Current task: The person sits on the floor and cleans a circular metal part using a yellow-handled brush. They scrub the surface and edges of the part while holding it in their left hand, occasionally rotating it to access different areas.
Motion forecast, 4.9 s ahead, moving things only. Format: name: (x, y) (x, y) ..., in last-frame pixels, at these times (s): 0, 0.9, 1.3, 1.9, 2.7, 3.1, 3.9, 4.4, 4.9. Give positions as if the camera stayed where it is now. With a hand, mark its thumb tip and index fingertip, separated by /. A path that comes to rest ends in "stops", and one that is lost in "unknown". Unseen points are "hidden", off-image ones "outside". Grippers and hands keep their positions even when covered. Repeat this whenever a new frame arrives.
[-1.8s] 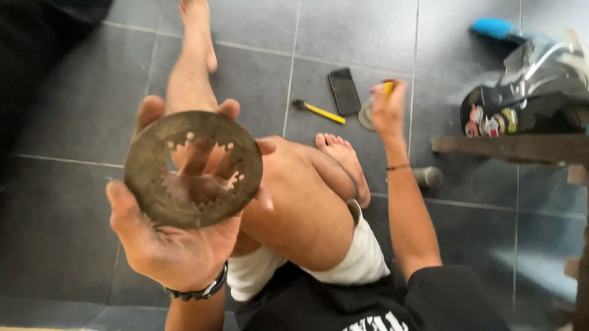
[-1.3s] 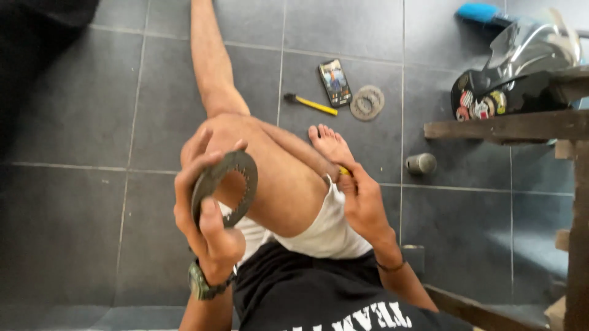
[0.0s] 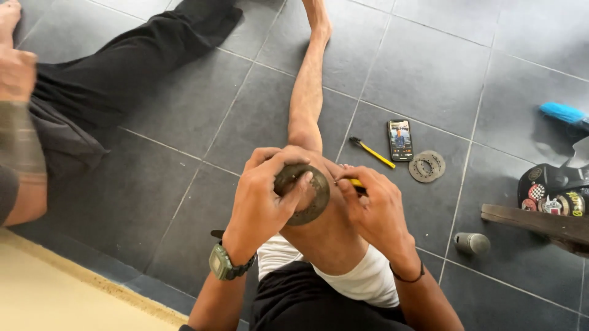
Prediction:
yellow-handled knife: (359, 184) (359, 189) (367, 181) (383, 191) (375, 186) (370, 188) (362, 168) (361, 160) (356, 153)
left hand: (309, 175)/(310, 163) (326, 223)/(309, 165) (315, 212)/(292, 154) (326, 206)/(304, 171) (324, 204)/(302, 165) (318, 204)/(298, 163) (313, 206)/(294, 160) stops
right hand: (340, 179)/(338, 179) (336, 190)/(341, 185) (346, 182)/(351, 178) (331, 191)/(349, 192) (325, 180)/(348, 188) (322, 187)/(347, 195) (312, 169)/(337, 180) (309, 167)/(335, 173) (302, 162)/(327, 163)

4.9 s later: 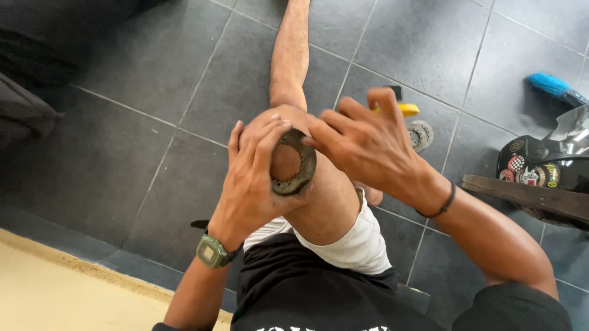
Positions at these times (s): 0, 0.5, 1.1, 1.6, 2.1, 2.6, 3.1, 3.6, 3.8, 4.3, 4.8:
dark toothed metal ring plate: (286, 162) (286, 160) (283, 159) (284, 159) (280, 156) (288, 168) (303, 165) (292, 158) (294, 160) (288, 160) (290, 165)
yellow-handled knife: (360, 123) (364, 120) (350, 134) (330, 148) (293, 113) (266, 132) (300, 155) (350, 156) (343, 142) (407, 176) (411, 201)
left hand: (309, 181)/(286, 127) (308, 181)/(285, 126) (306, 180)/(282, 125) (307, 178)/(284, 125) (304, 181)/(275, 118) (316, 193)/(285, 130) (323, 194)/(305, 126) (320, 187)/(295, 121) (317, 192)/(296, 123) (321, 190)/(287, 124) (314, 191)/(286, 128)
right hand: (298, 133)/(326, 134) (297, 120)/(330, 134) (303, 142)/(330, 148) (310, 142)/(338, 155) (293, 126)/(314, 136) (309, 134)/(330, 142) (318, 133)/(341, 143) (319, 150)/(337, 154) (312, 131)/(328, 136) (392, 168)/(399, 173) (379, 133)/(383, 129)

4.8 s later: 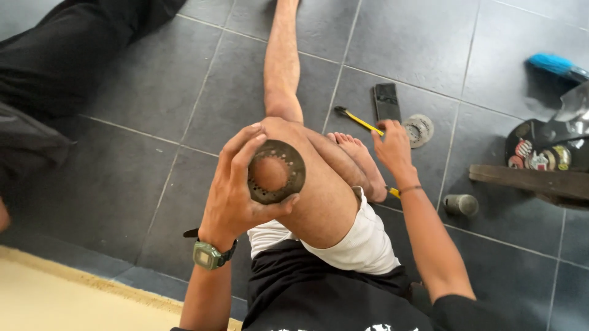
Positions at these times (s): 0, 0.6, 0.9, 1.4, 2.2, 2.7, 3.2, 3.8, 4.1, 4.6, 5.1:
dark toothed metal ring plate: (272, 172) (269, 173) (274, 182) (274, 188) (262, 139) (256, 148) (239, 157) (225, 162) (222, 164) (225, 163) (255, 166)
yellow-handled wire brush: (361, 122) (356, 115) (344, 96) (331, 186) (352, 145) (328, 147) (287, 149) (243, 174) (218, 196) (237, 172) (261, 147)
left hand: (300, 195)/(263, 137) (296, 203)/(249, 142) (303, 218)/(255, 147) (253, 246)/(232, 152) (206, 129)/(255, 85) (207, 137)/(256, 101) (186, 149)/(233, 110) (172, 157)/(216, 115) (168, 158)/(213, 118) (170, 159)/(214, 114) (204, 153)/(259, 113)
right hand: (374, 131)/(378, 126) (365, 123)/(365, 122) (338, 115)/(328, 117) (299, 187)/(306, 189) (384, 120)/(375, 124) (315, 131)/(362, 132) (297, 117)/(342, 129) (289, 131)/(327, 141) (305, 144)/(326, 154) (286, 133)/(324, 144) (290, 111)/(326, 124)

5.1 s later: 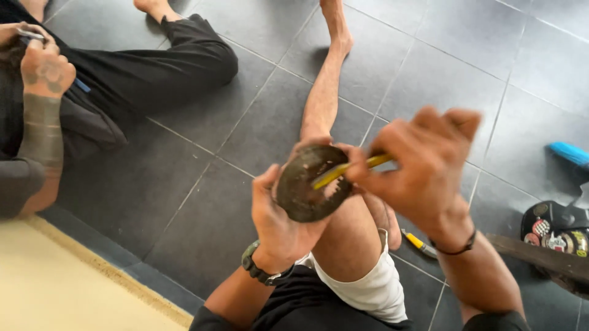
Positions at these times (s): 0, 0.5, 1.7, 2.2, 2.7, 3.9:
dark toothed metal ring plate: (315, 183) (320, 186) (326, 201) (327, 205) (324, 204) (318, 194)
yellow-handled wire brush: (377, 160) (362, 167) (388, 140) (398, 145) (384, 172) (373, 173)
left hand: (274, 163)/(329, 140) (257, 158)/(343, 155) (311, 173)/(345, 183) (315, 178)/(353, 184) (316, 179)/(349, 182) (294, 169)/(336, 164)
right hand: (352, 143)/(379, 160) (331, 156)/(356, 162) (331, 179)/(370, 173) (350, 167)/(349, 147) (328, 192)/(357, 195) (342, 158)/(368, 168)

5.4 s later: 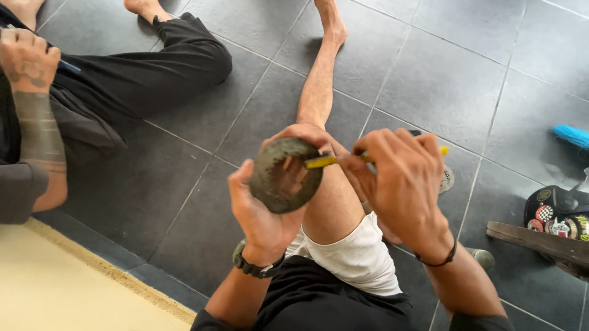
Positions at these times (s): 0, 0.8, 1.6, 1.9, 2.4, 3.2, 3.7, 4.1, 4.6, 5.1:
dark toothed metal ring plate: (286, 175) (281, 173) (323, 167) (319, 170) (316, 197) (323, 194) (312, 201) stops
yellow-handled knife: (423, 238) (423, 238) (423, 240) (437, 234) (383, 223) (361, 212) (361, 210) (363, 207) (364, 202) (372, 213)
yellow-handled wire brush: (371, 157) (340, 198) (453, 225) stops
left hand: (244, 160)/(303, 143) (243, 161)/(285, 142) (287, 146)/(330, 127) (290, 157)/(326, 135) (271, 184)/(299, 159) (345, 220)/(313, 164) (323, 224)/(319, 170) (329, 230)/(320, 171) (328, 220)/(317, 171) (328, 219)/(316, 170)
right hand: (334, 157)/(363, 165) (325, 199)/(341, 209) (411, 246)/(419, 232) (431, 235)/(437, 229) (360, 219)/(365, 200) (338, 213)/(350, 197) (349, 207)/(346, 206) (347, 209)/(350, 205) (344, 201)/(358, 211) (344, 201)/(357, 210)

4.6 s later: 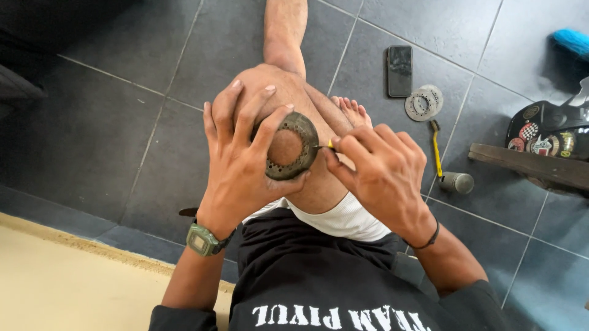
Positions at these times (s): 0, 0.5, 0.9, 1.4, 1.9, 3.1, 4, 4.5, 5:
yellow-handled knife: (350, 146) (360, 159) (357, 165) (358, 157) (355, 167) (339, 152) (344, 155) (345, 151) (345, 150)
left hand: (308, 169)/(289, 111) (307, 168)/(287, 109) (303, 169)/(285, 108) (305, 168)/(284, 107) (303, 171)/(282, 106) stops

